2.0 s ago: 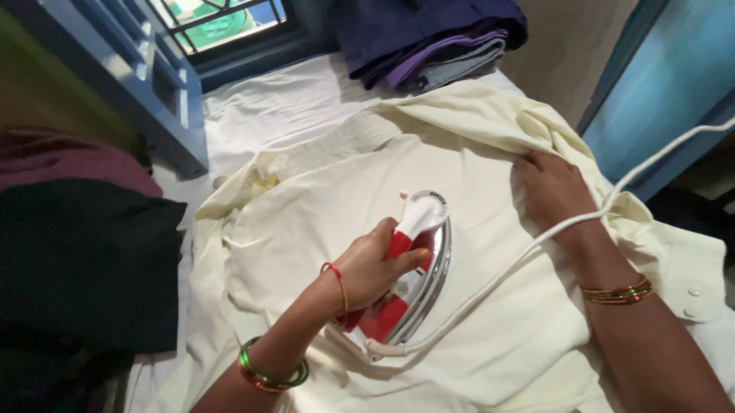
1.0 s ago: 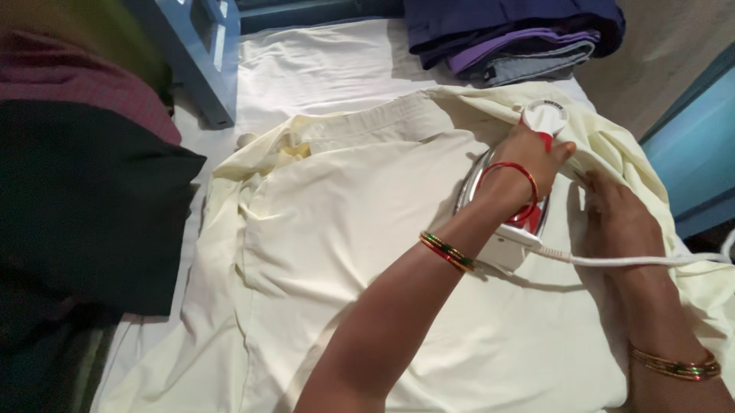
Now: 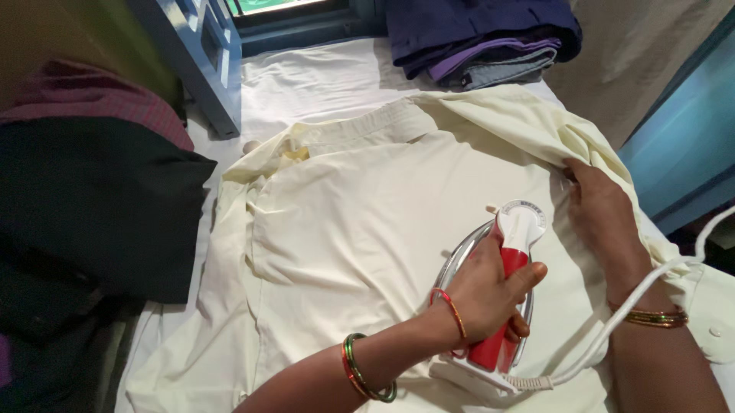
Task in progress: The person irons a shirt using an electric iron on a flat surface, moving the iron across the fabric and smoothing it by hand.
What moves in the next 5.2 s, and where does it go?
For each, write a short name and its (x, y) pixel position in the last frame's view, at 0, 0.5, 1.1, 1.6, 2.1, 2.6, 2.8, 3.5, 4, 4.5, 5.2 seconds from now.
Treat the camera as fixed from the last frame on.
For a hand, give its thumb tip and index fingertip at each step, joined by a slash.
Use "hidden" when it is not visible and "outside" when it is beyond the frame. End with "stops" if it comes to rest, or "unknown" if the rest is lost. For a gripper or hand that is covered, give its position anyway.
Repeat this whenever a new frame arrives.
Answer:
red and white electric iron: (491, 298) (508, 246) (523, 180) (537, 216) (567, 262) (560, 258) (560, 258) (539, 223) (514, 171) (545, 257) (515, 243)
pale cream shirt: (416, 266) (415, 260) (416, 249) (418, 262) stops
left hand: (540, 267)/(510, 247) (559, 199)/(532, 203) (562, 119)/(535, 139) (592, 168)/(559, 185) (578, 249)/(561, 233) (345, 203)/(332, 174) (348, 218)/(337, 183) stops
right hand: (576, 184)/(567, 158) (582, 174)/(577, 155) (595, 175)/(587, 155) (587, 181)/(579, 163) (596, 184)/(570, 183) (653, 354)/(654, 319) (654, 296)/(664, 258) (539, 204)/(564, 156) (506, 142)/(520, 100) (548, 235)/(550, 183) (512, 222)/(511, 171)

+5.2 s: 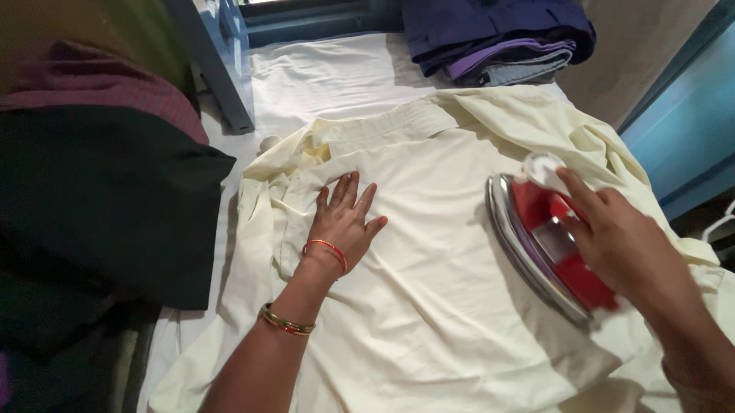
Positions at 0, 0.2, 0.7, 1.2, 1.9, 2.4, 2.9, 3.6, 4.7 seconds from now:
red and white electric iron: (554, 241) (529, 200) (519, 178) (571, 284) (534, 252) (474, 171) (478, 183) (563, 311) (439, 187)
right hand: (564, 221)/(562, 170) (531, 172)/(531, 128) (523, 151)/(523, 107) (588, 269)/(579, 208) (542, 229)/(528, 179) (475, 143)/(474, 99) (480, 158)/(479, 112) (582, 302)/(562, 245) (446, 162)/(427, 115)

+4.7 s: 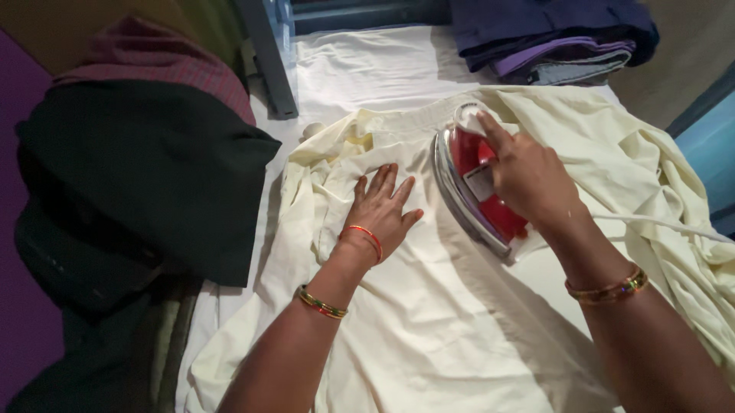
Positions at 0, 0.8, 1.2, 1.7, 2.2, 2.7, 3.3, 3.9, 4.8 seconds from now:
red and white electric iron: (482, 186) (553, 286) (509, 226) (471, 187) (527, 261) (551, 278) (474, 185) (478, 210) (520, 277)
pale cream shirt: (482, 257) (501, 252) (504, 237) (505, 238) (506, 249) (513, 244) (512, 229) (515, 252) (511, 253)
left hand: (419, 211)/(409, 176) (363, 127)/(357, 107) (357, 71)/(351, 70) (362, 96)/(346, 66) (394, 135)/(364, 125) (348, 77)/(352, 68) (399, 128)/(389, 102) (354, 298)/(337, 272) (331, 313)/(316, 326)
right hand: (497, 160)/(483, 110) (589, 287)/(539, 225) (531, 218)/(487, 160) (487, 167)/(458, 120) (539, 248)/(514, 193) (565, 267)/(540, 216) (497, 167)/(460, 120) (507, 186)/(468, 140) (549, 268)/(508, 205)

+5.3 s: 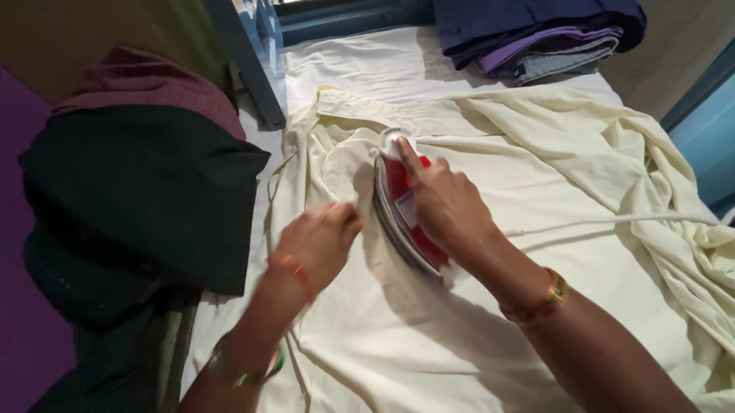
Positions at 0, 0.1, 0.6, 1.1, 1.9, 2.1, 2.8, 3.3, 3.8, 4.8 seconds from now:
red and white electric iron: (413, 209) (407, 200) (425, 240) (464, 317) (393, 233) (397, 236) (439, 362) (392, 300) (386, 292) (436, 291)
left hand: (359, 221)/(351, 222) (365, 201)/(361, 200) (341, 202)/(340, 200) (373, 361)/(378, 330) (346, 302)/(342, 298) (342, 269)/(340, 260) (332, 261)/(330, 263) (318, 261)/(320, 248) (316, 263)/(318, 251) (367, 246)/(370, 214)
right hand: (429, 192)/(401, 138) (421, 182)/(392, 127) (445, 216)/(414, 165) (496, 308)/(448, 236) (409, 208)/(386, 152) (410, 212)/(393, 156) (440, 375)/(433, 283) (405, 278)/(378, 220) (396, 273)/(367, 212) (454, 269)/(428, 206)

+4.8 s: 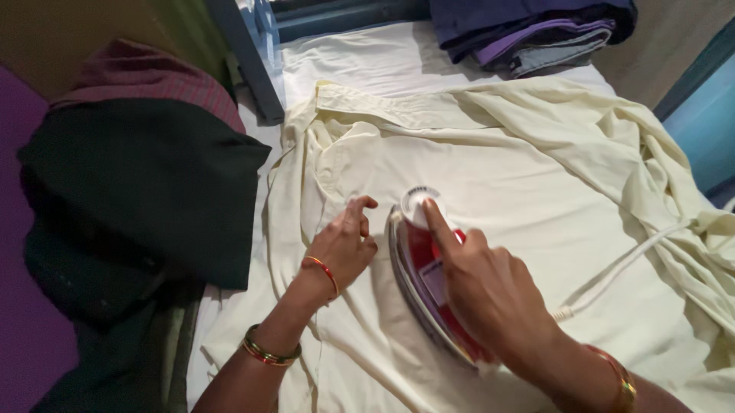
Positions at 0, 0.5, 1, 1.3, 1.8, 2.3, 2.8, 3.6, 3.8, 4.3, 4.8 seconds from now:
red and white electric iron: (440, 281) (411, 207) (464, 261) (509, 312) (486, 265) (450, 170) (464, 189) (568, 301) (546, 252) (513, 163) (521, 179)
left hand: (369, 237)/(370, 205) (349, 224)/(357, 212) (366, 224)/(366, 209) (392, 252)/(382, 205) stops
right hand: (458, 258)/(431, 195) (426, 180)/(406, 128) (485, 233)/(455, 179) (541, 299)/(505, 231) (504, 238)/(486, 180) (470, 144)/(452, 90) (486, 163)/(465, 107) (588, 279)/(577, 212) (563, 228)/(555, 167) (529, 136)/(525, 82) (547, 156)/(532, 98)

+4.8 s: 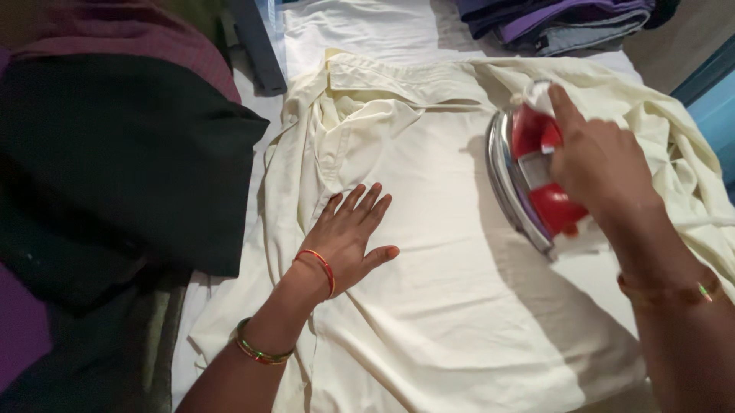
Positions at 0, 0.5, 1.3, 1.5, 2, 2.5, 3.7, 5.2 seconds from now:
red and white electric iron: (540, 172) (615, 304) (580, 172) (575, 140) (586, 164) (640, 289) (514, 150) (534, 204)
right hand: (571, 149)/(560, 83) (643, 288)/(642, 212) (601, 142)/(608, 86) (599, 113)/(602, 55) (617, 142)/(616, 79) (666, 276)/(651, 205) (538, 121)/(527, 62) (553, 172)/(544, 116)

